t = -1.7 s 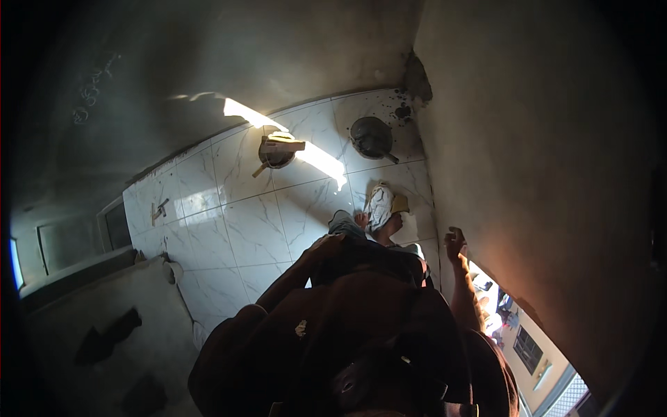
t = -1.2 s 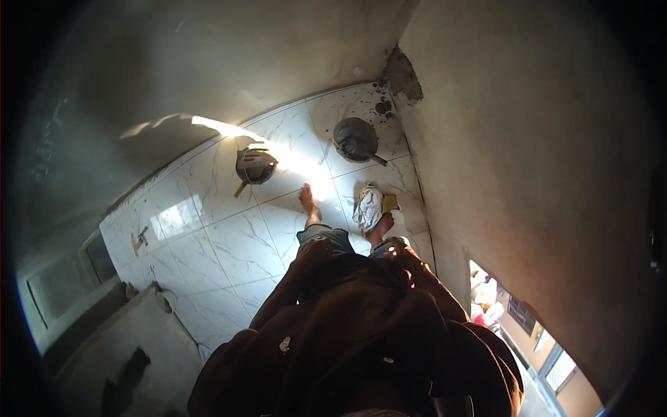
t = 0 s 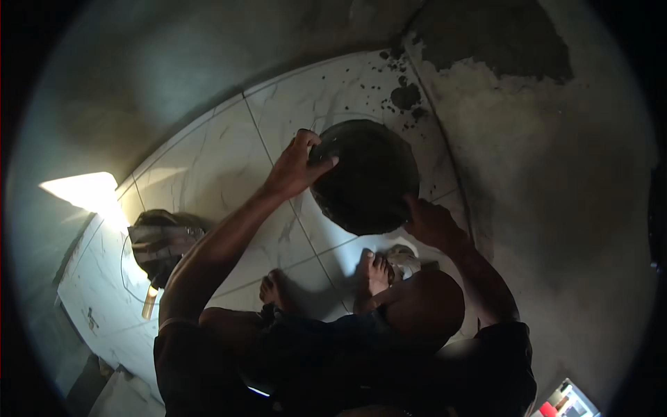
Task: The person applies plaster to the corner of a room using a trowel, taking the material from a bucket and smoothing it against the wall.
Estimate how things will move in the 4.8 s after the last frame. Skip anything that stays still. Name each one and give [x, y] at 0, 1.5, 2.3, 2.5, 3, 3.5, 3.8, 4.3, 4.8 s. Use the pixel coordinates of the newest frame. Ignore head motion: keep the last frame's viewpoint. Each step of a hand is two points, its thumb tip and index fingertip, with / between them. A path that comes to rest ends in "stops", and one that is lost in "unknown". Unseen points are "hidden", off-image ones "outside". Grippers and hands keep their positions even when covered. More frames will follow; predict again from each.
black plaster bucket: [364, 176] [300, 191] [302, 185] [300, 185] [306, 183] [299, 193] [307, 184] [300, 187] [299, 189]
rounded metal trowel: [401, 202] [393, 99] [349, 180] [326, 168] [324, 204] [328, 184] [429, 69] [407, 143] [362, 147]
left hand: [331, 164]/[317, 143] [237, 210]/[220, 192] [238, 175]/[230, 164] [238, 177]/[229, 164] [242, 175]/[235, 161] [234, 178]/[237, 169] [242, 173]/[249, 166] [235, 177]/[246, 169] [233, 177]/[246, 176]
right hand: [407, 225]/[409, 200] [409, 121]/[407, 112] [396, 207]/[381, 188] [358, 180]/[348, 168] [368, 224]/[354, 202] [373, 211]/[364, 182] [426, 94]/[428, 89] [418, 166]/[425, 155] [397, 177]/[399, 152]

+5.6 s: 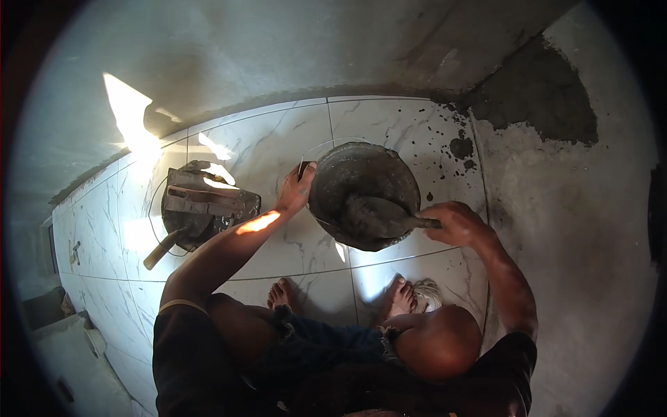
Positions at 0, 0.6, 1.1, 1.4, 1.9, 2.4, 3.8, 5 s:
black plaster bucket: [364, 196] [358, 196] [353, 200] [359, 198] [354, 198] [351, 199] [346, 200] [343, 198]
rounded metal trowel: [394, 220] [396, 218] [392, 198] [485, 134] [468, 157] [474, 134] [472, 113] [491, 117]
left hand: [313, 163]/[310, 171] [304, 164]/[311, 172] [297, 167]/[305, 173] [307, 165]/[315, 171] [301, 168]/[310, 175] [298, 169]/[307, 176] [289, 167]/[302, 171] [288, 169]/[301, 175]
right hand: [431, 232]/[422, 217] [426, 246]/[425, 223] [428, 226]/[425, 195] [486, 155]/[487, 149] [466, 183]/[474, 178] [463, 149]/[471, 148] [465, 127]/[476, 125] [486, 138]/[493, 134]

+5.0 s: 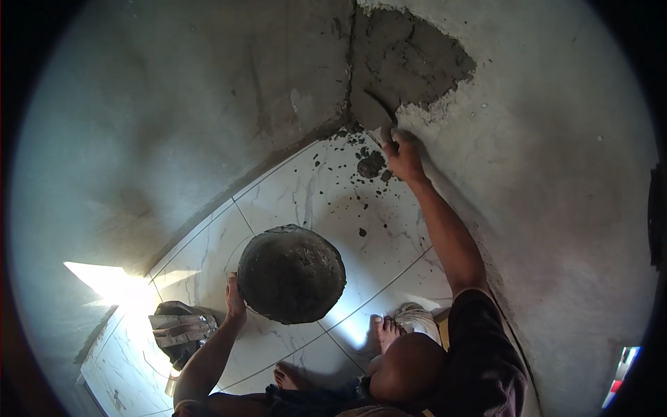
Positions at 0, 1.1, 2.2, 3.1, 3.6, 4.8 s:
rounded metal trowel: [379, 118] [301, 240] [309, 252] [305, 255] [307, 284] [362, 171]
right hand: [385, 143]/[393, 132] [332, 248]/[316, 237] [358, 276]/[345, 253] [356, 267]/[336, 253] [338, 280]/[324, 272] [377, 196]/[378, 189]

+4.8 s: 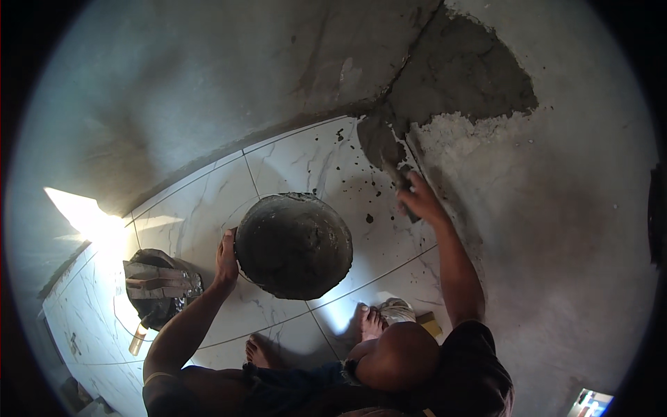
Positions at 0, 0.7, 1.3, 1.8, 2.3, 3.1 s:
rounded metal trowel: [388, 161] [400, 174] [411, 147] [376, 142] [398, 128] [389, 132]
right hand: [398, 189]/[398, 182] [401, 205]/[409, 188] [406, 174]/[416, 161] [365, 163]/[371, 149] [394, 150]/[403, 140] [387, 154]/[394, 143]

